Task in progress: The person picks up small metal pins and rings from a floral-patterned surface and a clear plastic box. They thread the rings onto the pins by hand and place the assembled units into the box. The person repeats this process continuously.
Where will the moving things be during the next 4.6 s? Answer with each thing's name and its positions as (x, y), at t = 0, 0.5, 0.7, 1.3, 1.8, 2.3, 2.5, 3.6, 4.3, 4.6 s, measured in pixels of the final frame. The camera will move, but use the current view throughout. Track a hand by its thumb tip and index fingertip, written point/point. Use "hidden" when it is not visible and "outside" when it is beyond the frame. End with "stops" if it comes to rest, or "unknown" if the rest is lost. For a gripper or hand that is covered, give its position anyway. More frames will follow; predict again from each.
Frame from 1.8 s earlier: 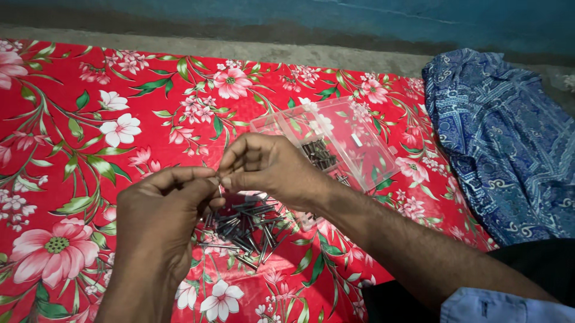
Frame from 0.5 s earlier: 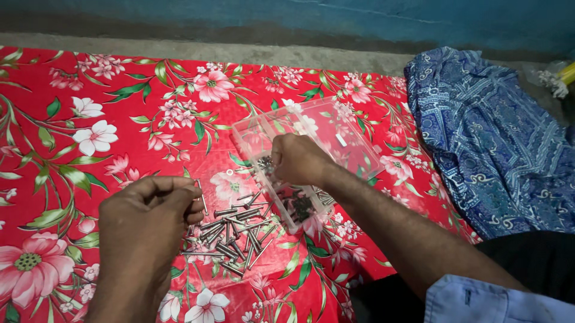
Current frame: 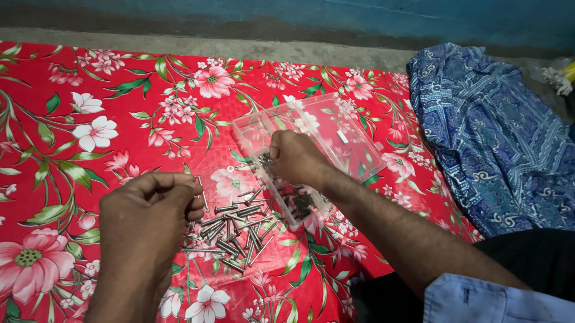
left hand: (190, 186)/(192, 183) (187, 188)/(192, 184) (187, 187)/(193, 183) (182, 180)/(183, 178) (129, 172)/(128, 170) (139, 174)/(140, 171) (140, 174)/(142, 171) (142, 172)/(144, 168) (147, 177)/(148, 172) (148, 175)/(149, 171)
right hand: (272, 169)/(279, 160) (260, 142)/(257, 139) (245, 175)/(236, 168) (247, 186)/(242, 184) (246, 188)/(231, 184) (257, 223)/(250, 200) (243, 256)/(210, 210) (256, 189)/(226, 174) (244, 172)/(239, 165) (239, 192)/(237, 187)

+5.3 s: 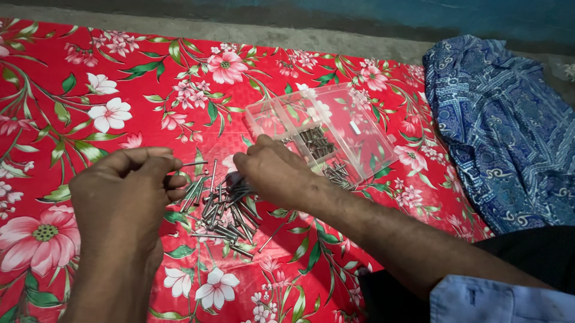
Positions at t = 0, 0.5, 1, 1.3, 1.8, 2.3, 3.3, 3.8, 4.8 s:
small metal ring: hidden hidden (211, 173) (212, 170) (224, 162) (291, 158) hidden hidden hidden
thin metal pin: hidden (210, 171) (210, 175) (212, 176) (220, 172) (290, 152) hidden hidden hidden
left hand: (164, 157)/(166, 153) (200, 168)/(206, 173) (202, 175)/(203, 174) (204, 172)/(206, 170) (207, 173)/(207, 174) (202, 174)/(205, 174) (196, 171)/(199, 171) (184, 164)/(181, 172) (142, 212)/(134, 218)
right hand: (252, 178)/(248, 169) (216, 180)/(211, 175) (221, 173)/(221, 155) (222, 171)/(228, 149) (235, 163)/(230, 159) (297, 152)/(301, 143) (293, 147)/(297, 128) (259, 162)/(259, 158) (253, 197)/(224, 192)

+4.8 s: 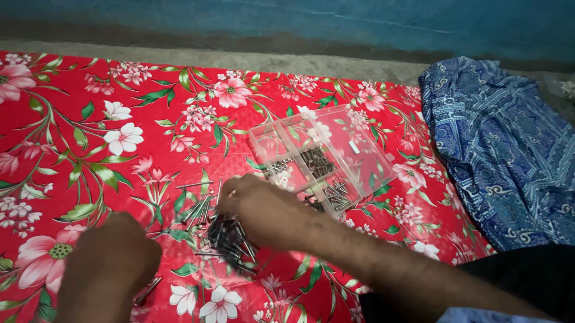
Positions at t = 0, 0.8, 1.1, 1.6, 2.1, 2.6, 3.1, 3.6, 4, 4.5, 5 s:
long silver metal pin: (148, 290) (185, 287) stops
left hand: (142, 234)/(133, 239) (190, 238)/(187, 230) (181, 221)/(181, 208) (181, 224)/(179, 207) (180, 219)/(185, 202) (188, 224)/(188, 207) (187, 228)/(190, 212) (184, 233)/(185, 214) (183, 239)/(184, 225) (184, 243)/(183, 227) (188, 234)/(188, 217)
right hand: (250, 218)/(222, 212) (258, 241)/(254, 232) (256, 257)/(224, 211) (249, 268)/(214, 210) (253, 266)/(219, 207) (249, 259)/(217, 208) (251, 209)/(232, 192) (232, 207)/(221, 195) (223, 229)/(191, 215) (232, 228)/(210, 218) (231, 230)/(206, 220)

